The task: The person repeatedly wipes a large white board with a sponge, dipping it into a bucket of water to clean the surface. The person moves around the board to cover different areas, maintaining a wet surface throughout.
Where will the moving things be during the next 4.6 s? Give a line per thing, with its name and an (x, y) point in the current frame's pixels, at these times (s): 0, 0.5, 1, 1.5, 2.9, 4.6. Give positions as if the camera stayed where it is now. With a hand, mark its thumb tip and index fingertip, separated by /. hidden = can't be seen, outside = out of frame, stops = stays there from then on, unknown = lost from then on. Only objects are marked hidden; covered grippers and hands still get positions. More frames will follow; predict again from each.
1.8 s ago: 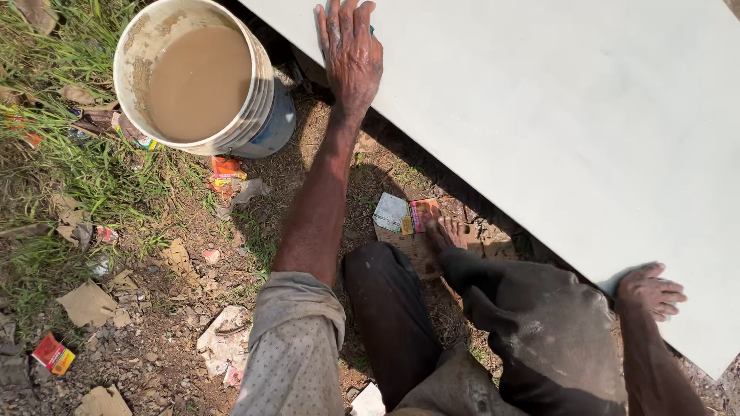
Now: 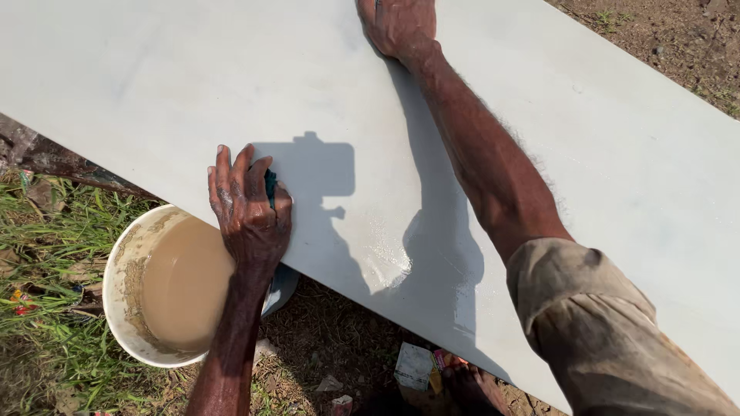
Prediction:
teal sponge: (267, 185) (263, 186) (263, 205) (280, 228) (96, 278) (67, 110)
gray sandpaper piece: hidden hidden (440, 15) (334, 80) (155, 137) hidden
left hand: (274, 186)/(265, 164) (272, 185)/(264, 161) (276, 203)/(268, 182) (298, 226)/(288, 205) (110, 278)/(126, 263) (85, 115)/(85, 93)

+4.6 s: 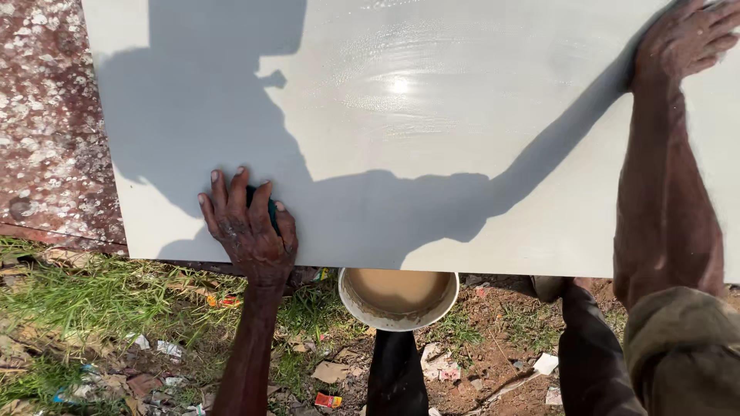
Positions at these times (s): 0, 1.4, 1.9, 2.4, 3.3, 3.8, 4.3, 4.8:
teal sponge: (261, 208) (264, 221) (259, 220) (236, 299) (408, 325) (442, 318) (442, 299) (447, 305)
gray sandpaper piece: hidden hidden hidden (413, 95) (332, 142) (288, 168) (409, 193) (508, 214)
left hand: (272, 202)/(264, 185) (303, 202)/(292, 177) (304, 188)/(295, 179) (249, 289)/(217, 283) (399, 312)/(397, 300) (432, 309)/(430, 297) (435, 293)/(432, 282) (439, 297)/(436, 287)
right hand: outside outside (601, 106)/(639, 100) (383, 140)/(402, 93) (472, 162)/(494, 134) (329, 228)/(278, 187) (307, 224)/(274, 175) (523, 251)/(491, 230)

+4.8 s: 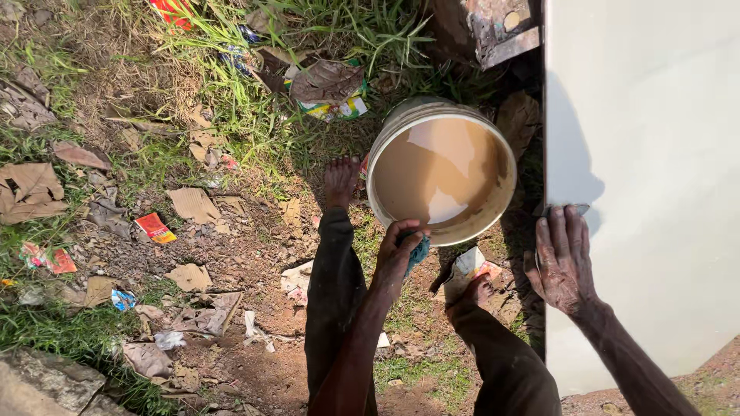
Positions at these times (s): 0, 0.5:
teal sponge: (416, 247) (400, 239)
right hand: (528, 257)/(542, 222) (424, 179)/(430, 156)

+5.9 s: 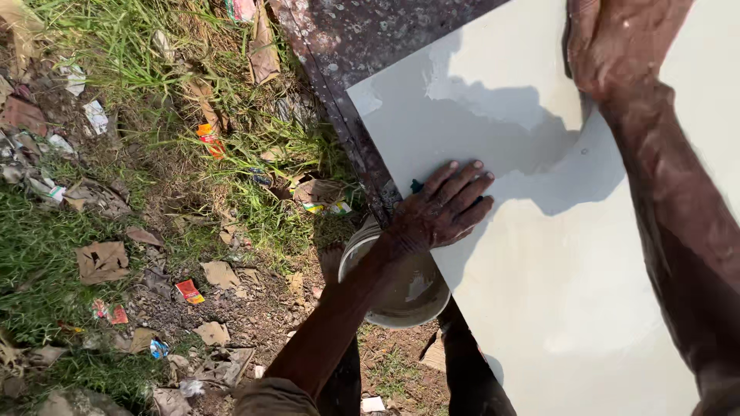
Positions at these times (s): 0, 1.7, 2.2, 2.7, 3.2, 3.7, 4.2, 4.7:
teal sponge: (425, 191) (414, 197) (412, 199) (422, 202) (409, 148) (394, 80) (400, 72) (393, 79)
gray sandpaper piece: hidden hidden hidden hidden (488, 50) (465, 87) (466, 155) (501, 97)
left hand: (477, 212)/(482, 199) (466, 218)/(479, 201) (456, 214)/(470, 203) (457, 215)/(472, 202) (447, 199)/(464, 188) (404, 78)/(412, 48) (408, 69)/(412, 41) (404, 73)/(418, 59)

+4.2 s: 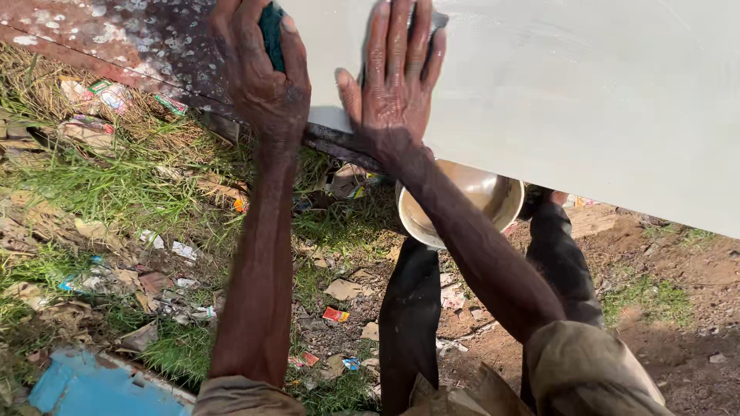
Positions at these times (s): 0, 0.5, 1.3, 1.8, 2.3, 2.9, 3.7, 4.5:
teal sponge: (272, 35) (274, 46) (292, 61) (289, 73) (269, 75) (261, 60) (235, 52) outside
gray sandpaper piece: (410, 37) outside outside hidden hidden hidden (399, 93) hidden
left hand: (275, 24)/outside (278, 30)/(272, 7) (317, 53)/(304, 31) (313, 64)/(299, 48) (290, 66)/(272, 47) (280, 53)/(257, 33) (256, 57)/(225, 18) outside
right hand: (391, 74)/(418, 33) (561, 65)/(619, 55) outside unknown

